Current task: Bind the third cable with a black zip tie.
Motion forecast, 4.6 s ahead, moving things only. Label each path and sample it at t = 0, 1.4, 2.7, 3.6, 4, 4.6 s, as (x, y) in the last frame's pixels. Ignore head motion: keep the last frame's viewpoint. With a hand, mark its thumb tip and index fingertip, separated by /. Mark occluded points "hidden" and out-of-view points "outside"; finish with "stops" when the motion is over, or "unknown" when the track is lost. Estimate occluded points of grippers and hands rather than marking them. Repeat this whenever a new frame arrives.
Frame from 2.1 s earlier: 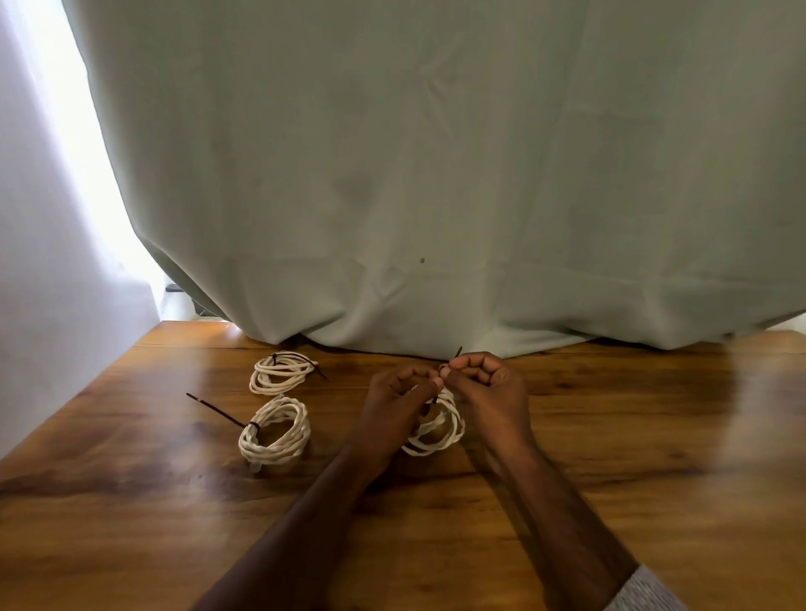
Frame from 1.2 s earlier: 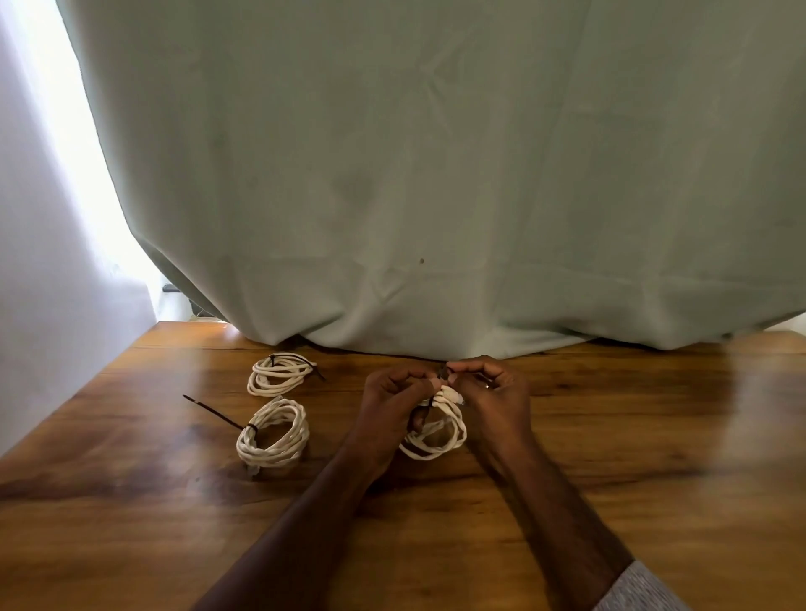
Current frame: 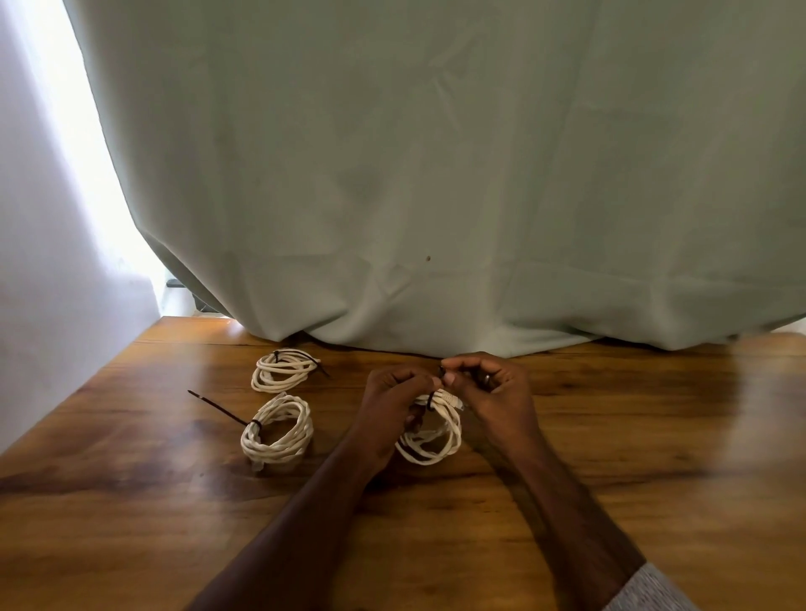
coiled white cable: (432, 430) (446, 427) (441, 418) (444, 418) (452, 416) (443, 422)
black zip tie: (436, 385) (457, 375) (451, 366) (454, 359) (468, 351) (448, 362)
left hand: (432, 379)/(437, 394) (443, 372)/(462, 361) (435, 362)/(435, 371) (437, 359)/(438, 374) (442, 377)/(445, 384) (432, 368)/(432, 378)
right hand: (446, 377)/(444, 363) (471, 349)/(467, 348) (458, 357)/(454, 364) (460, 349)/(458, 360) (471, 345)/(468, 357) (448, 359)/(448, 373)

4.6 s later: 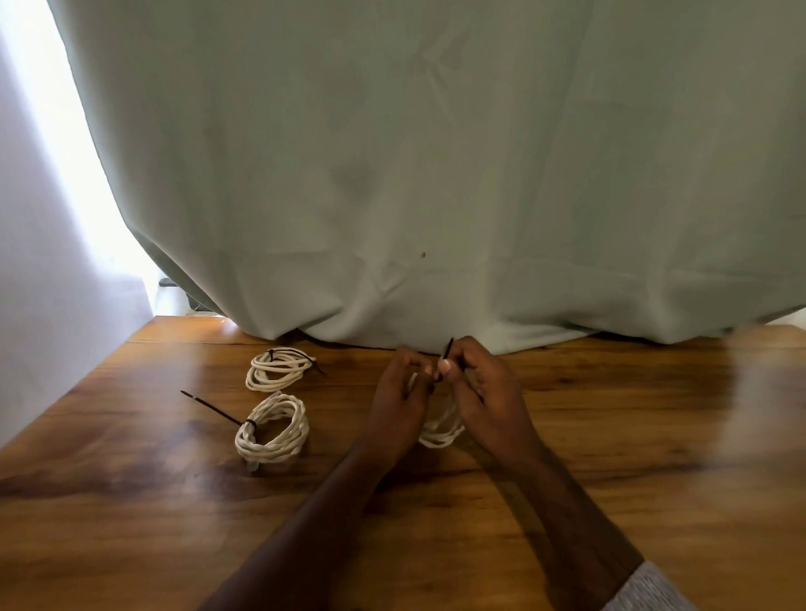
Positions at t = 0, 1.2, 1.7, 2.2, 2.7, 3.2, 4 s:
coiled white cable: (440, 420) (448, 422) (436, 423) (455, 422) (437, 420) (415, 405) (392, 411)
black zip tie: (445, 359) (441, 379) (437, 374) (469, 356) (431, 361) (406, 352) (374, 356)
left hand: (428, 366)/(429, 375) (430, 376)/(435, 386) (421, 375)/(426, 385) (446, 381)/(445, 390) (418, 378)/(420, 389) (393, 370)/(399, 376) (364, 378)/(367, 383)
right hand: (445, 356)/(444, 370) (448, 373)/(444, 365) (434, 376)/(434, 386) (461, 365)/(462, 377) (438, 377)/(442, 362) (422, 386)/(430, 365) (401, 365)/(407, 366)

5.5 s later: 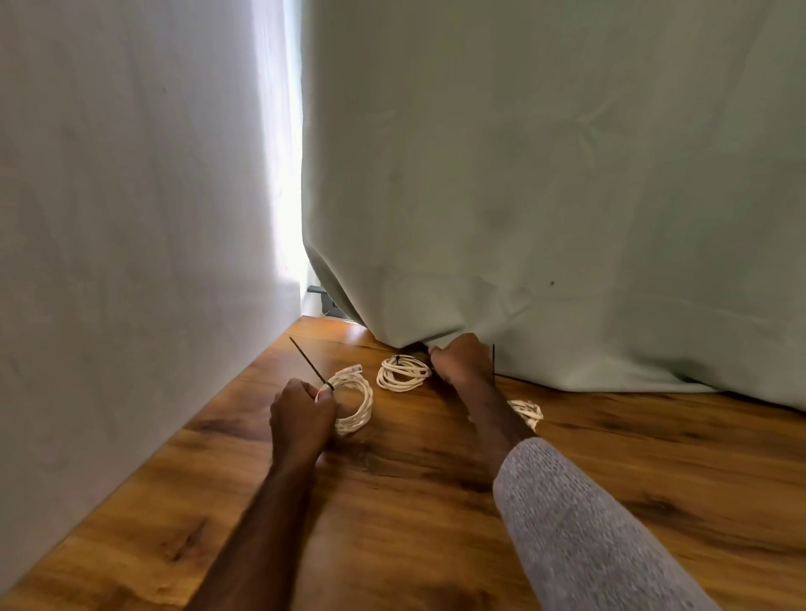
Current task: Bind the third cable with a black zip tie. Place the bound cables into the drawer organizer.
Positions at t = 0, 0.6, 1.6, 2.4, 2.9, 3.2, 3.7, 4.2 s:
coiled white cable: (348, 401) (347, 397) (350, 398) (443, 386) (699, 472) outside hidden hidden
coiled white cable: (403, 373) (399, 377) (398, 383) (513, 391) outside outside hidden hidden
left hand: (325, 389)/(321, 400) (328, 381)/(321, 390) (330, 382)/(326, 392) (423, 363)/(419, 371) (667, 431)/(659, 440) outside unknown
right hand: (431, 347)/(446, 355) (424, 370)/(424, 377) (408, 365)/(421, 362) (530, 379)/(537, 376) outside outside unknown

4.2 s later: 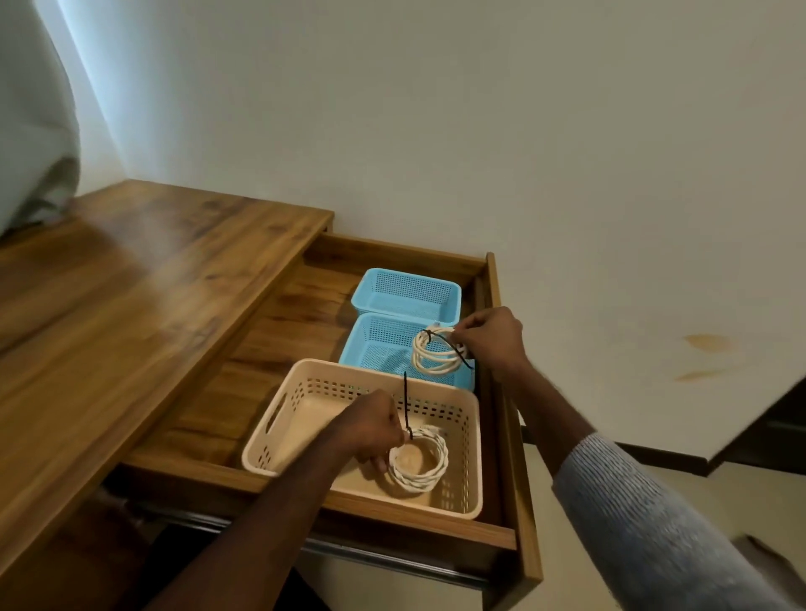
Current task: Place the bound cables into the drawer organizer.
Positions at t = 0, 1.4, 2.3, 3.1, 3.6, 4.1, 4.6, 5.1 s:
coiled white cable: outside outside outside outside outside (269, 282) (429, 290) (432, 308)
coiled white cable: (438, 350) hidden hidden hidden hidden hidden (428, 372) (428, 372)
black zip tie: outside outside outside outside outside (224, 255) (409, 276) (405, 291)
left hand: (406, 436)/(396, 444) (293, 343)/(286, 362) unknown
right hand: (449, 336)/(454, 333) (364, 310)/(358, 312) outside outside outside (275, 258)/(289, 260) (436, 266)/(443, 273) (436, 287)/(447, 289)

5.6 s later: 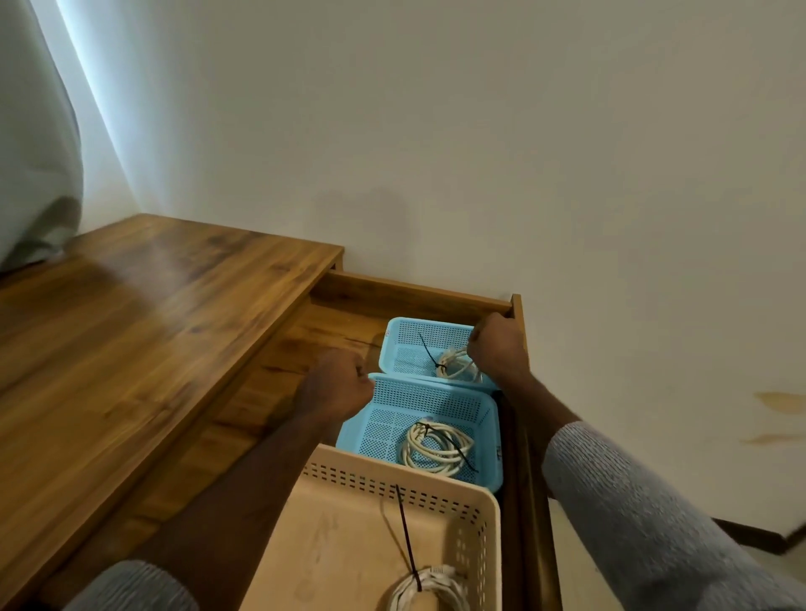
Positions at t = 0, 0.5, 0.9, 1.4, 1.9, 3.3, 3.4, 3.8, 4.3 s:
black zip tie: (427, 349) (444, 345) (444, 345) (444, 345) (444, 345) hidden hidden hidden hidden
wooden drawer: (330, 441) (330, 441) (330, 441) (330, 441) (342, 463) (246, 428) (237, 430) (229, 428) (219, 432)
left hand: (369, 381)/(363, 388) (369, 402)/(360, 406) (368, 397)/(357, 403) (509, 508)/(493, 514) outside/(553, 584) (184, 513)/(149, 468) (170, 506)/(134, 465) (120, 494)/(112, 469) (124, 490)/(113, 466)
right hand: (477, 348)/(475, 348) (476, 384)/(472, 378) (478, 380)/(473, 380) (536, 479)/(539, 478) (550, 531)/(543, 505) (234, 442)/(233, 415) (222, 441)/(219, 393) (183, 431)/(159, 397) (179, 434)/(175, 403)

